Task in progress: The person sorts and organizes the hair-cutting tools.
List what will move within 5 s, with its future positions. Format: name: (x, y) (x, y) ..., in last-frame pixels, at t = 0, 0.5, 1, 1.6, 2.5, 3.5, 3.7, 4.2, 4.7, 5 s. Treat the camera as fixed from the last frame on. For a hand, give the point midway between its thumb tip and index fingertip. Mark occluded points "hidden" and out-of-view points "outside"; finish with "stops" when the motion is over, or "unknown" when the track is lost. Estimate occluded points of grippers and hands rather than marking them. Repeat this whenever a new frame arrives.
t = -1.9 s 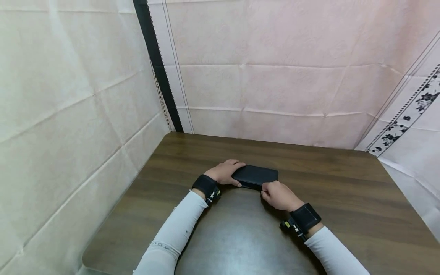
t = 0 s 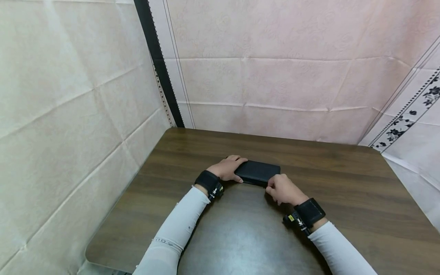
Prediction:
right hand: (266, 192) (268, 191) (272, 192) (275, 192) (277, 190) (279, 190) (278, 189) (279, 187) stops

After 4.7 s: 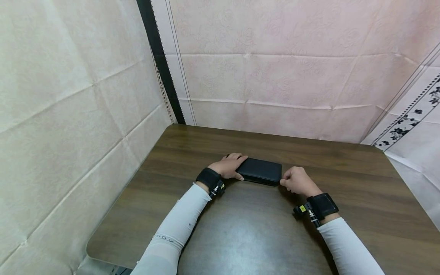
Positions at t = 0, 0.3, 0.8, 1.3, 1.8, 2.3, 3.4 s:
right hand: (281, 185) (282, 184) (283, 183) (283, 181) (283, 177) (284, 174) unknown

